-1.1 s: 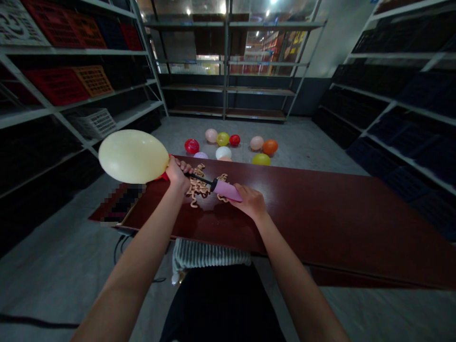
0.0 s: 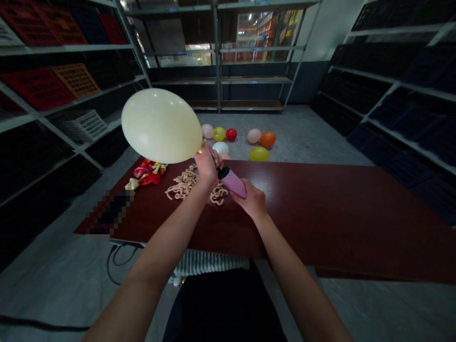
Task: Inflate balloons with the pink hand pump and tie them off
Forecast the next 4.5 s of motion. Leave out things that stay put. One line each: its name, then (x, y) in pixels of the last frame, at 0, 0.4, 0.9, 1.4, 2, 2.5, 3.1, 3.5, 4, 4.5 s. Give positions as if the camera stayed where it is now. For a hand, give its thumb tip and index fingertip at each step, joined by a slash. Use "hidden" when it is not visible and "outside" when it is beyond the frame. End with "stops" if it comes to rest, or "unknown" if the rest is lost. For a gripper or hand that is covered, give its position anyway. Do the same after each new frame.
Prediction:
pale yellow balloon: (162, 125) (131, 167) (64, 130) (169, 120) (121, 157) (45, 113) (177, 114) (141, 144) (74, 140) (102, 53)
pink hand pump: (233, 182) (219, 191) (220, 190) (234, 182) (219, 189) (224, 186) (235, 179) (223, 186) (218, 190) (235, 181)
left hand: (207, 138)/(210, 157) (177, 162)/(175, 169) (137, 136)/(144, 150) (205, 135)/(209, 153) (173, 154)/(170, 165) (137, 113)/(151, 137) (213, 133)/(217, 150) (186, 147)/(187, 160) (139, 138)/(141, 153) (185, 97)/(193, 125)
right hand: (232, 192)/(239, 181) (225, 199)/(229, 187) (225, 198)/(231, 186) (233, 191)/(239, 181) (225, 198)/(229, 186) (227, 196)/(233, 183) (232, 189)/(239, 179) (225, 196)/(231, 183) (224, 199)/(228, 187) (233, 191)/(240, 181)

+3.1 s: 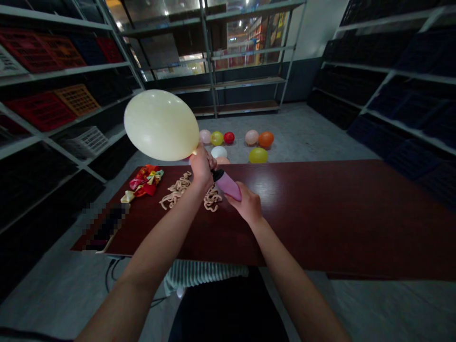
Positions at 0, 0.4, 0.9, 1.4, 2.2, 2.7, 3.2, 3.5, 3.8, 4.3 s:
pale yellow balloon: (162, 125) (129, 157) (62, 160) (75, 78) (115, 178) (22, 135) (156, 103) (137, 130) (115, 168) (14, 152)
pink hand pump: (227, 184) (216, 192) (210, 196) (225, 186) (212, 197) (214, 194) (230, 183) (221, 186) (212, 194) (207, 196)
left hand: (201, 141)/(205, 157) (175, 156)/(177, 169) (128, 152)/(131, 166) (165, 110)/(176, 136) (161, 168)/(162, 181) (118, 135)/(130, 158) (202, 122)/(208, 147) (188, 144)/(193, 163) (166, 163)/(168, 178) (105, 147)/(113, 168)
right hand: (226, 194)/(233, 184) (220, 201)/(225, 188) (218, 204)/(221, 192) (226, 196)/(233, 185) (218, 206)/(222, 193) (221, 203)/(225, 190) (229, 194)/(236, 183) (226, 196)/(230, 184) (223, 201)/(222, 188) (216, 205)/(218, 192)

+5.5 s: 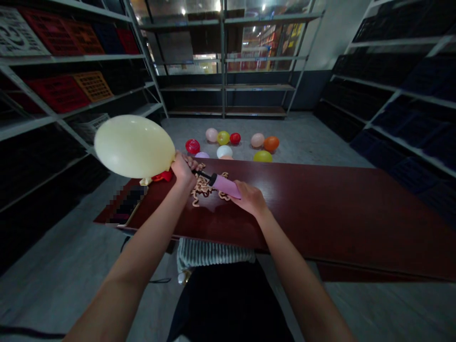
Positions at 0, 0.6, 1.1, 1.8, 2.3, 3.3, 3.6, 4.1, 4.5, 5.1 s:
pale yellow balloon: (135, 146) (104, 84) (178, 107) (88, 143) (125, 88) (111, 148) (93, 140) (155, 95) (163, 129) (103, 153)
pink hand pump: (224, 184) (233, 178) (238, 176) (222, 188) (234, 178) (223, 187) (224, 186) (238, 176) (234, 181) (225, 187)
left hand: (184, 151)/(184, 161) (166, 109)/(174, 128) (220, 131)/(221, 148) (153, 143)/(158, 157) (189, 114)/(196, 133) (168, 152)/(168, 164) (149, 140)/(153, 154) (197, 118)/(204, 135) (205, 142)/(209, 160) (159, 148)/(165, 163)
right hand: (230, 195)/(233, 185) (234, 190)/(239, 180) (237, 188)/(242, 177) (226, 197)/(230, 185) (235, 191)/(240, 180) (227, 196)/(231, 185) (228, 195)/(232, 184) (238, 188)/(243, 178) (234, 191)/(240, 180) (228, 197)/(233, 185)

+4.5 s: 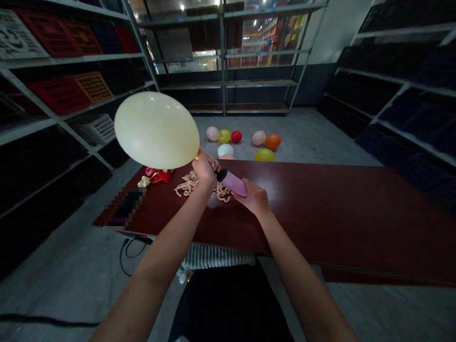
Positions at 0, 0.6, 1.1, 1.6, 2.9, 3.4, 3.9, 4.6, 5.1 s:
pale yellow balloon: (157, 130) (95, 157) (125, 94) (173, 106) (171, 95) (150, 103) (17, 103) (206, 74) (159, 126)
pink hand pump: (233, 182) (223, 189) (236, 177) (238, 176) (241, 176) (233, 180) (225, 188) (246, 175) (229, 181)
left hand: (201, 143)/(206, 161) (155, 150)/(161, 166) (181, 116)/(190, 135) (213, 135)/(215, 152) (211, 119)/(218, 136) (205, 132)/(207, 155) (138, 118)/(152, 150) (237, 116)/(235, 137) (202, 141)/(202, 155)
right hand: (234, 192)/(239, 181) (227, 198)/(232, 186) (237, 188)/(244, 178) (237, 187)/(244, 178) (238, 187)/(245, 178) (232, 191)/(238, 180) (229, 197)/(233, 184) (241, 185)/(248, 178) (232, 192)/(237, 182)

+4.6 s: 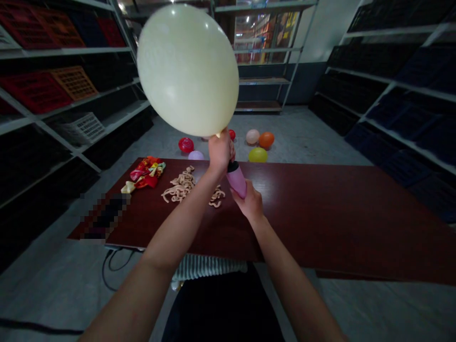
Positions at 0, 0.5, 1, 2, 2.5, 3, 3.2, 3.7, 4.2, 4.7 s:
pale yellow balloon: (188, 70) (139, 129) outside (17, 144) (30, 144) (102, 114) (150, 125) (115, 141) (49, 98) (168, 118)
pink hand pump: (237, 180) (219, 185) (213, 192) (221, 186) (213, 193) (226, 185) (228, 182) (219, 185) (212, 189) (227, 182)
left hand: (225, 117)/(223, 139) (189, 143)/(189, 159) (106, 133)/(129, 156) unknown
right hand: (232, 189)/(239, 181) (223, 197)/(229, 186) (221, 200)/(225, 187) (223, 197)/(229, 185) (220, 202)/(225, 188) (227, 194)/(234, 183) (228, 193)/(236, 182) (230, 193)/(230, 182) (222, 199)/(222, 187) (229, 194)/(232, 176)

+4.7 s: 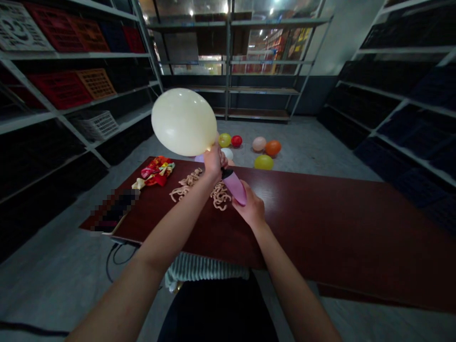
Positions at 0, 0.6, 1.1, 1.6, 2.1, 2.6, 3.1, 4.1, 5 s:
pale yellow balloon: (185, 122) (130, 128) (87, 83) (168, 121) (114, 118) (55, 94) (194, 98) (68, 118) (171, 101)
pink hand pump: (234, 186) (221, 191) (228, 188) (232, 184) (220, 192) (223, 193) (241, 182) (218, 193) (232, 184)
left hand: (216, 138)/(216, 153) (181, 143)/(178, 152) (166, 115)/(168, 134) (213, 142)/(214, 156) (175, 141)/(173, 154) (150, 122)/(153, 142) (228, 131)/(226, 147) (147, 127)/(151, 144) (216, 138)/(213, 153)
right hand: (235, 198)/(240, 181) (228, 202)/(228, 186) (231, 200)/(233, 182) (233, 196)/(238, 182) (224, 202)/(226, 184) (227, 202)/(230, 187) (236, 194)/(245, 181) (224, 203)/(226, 186) (231, 196)/(237, 180)

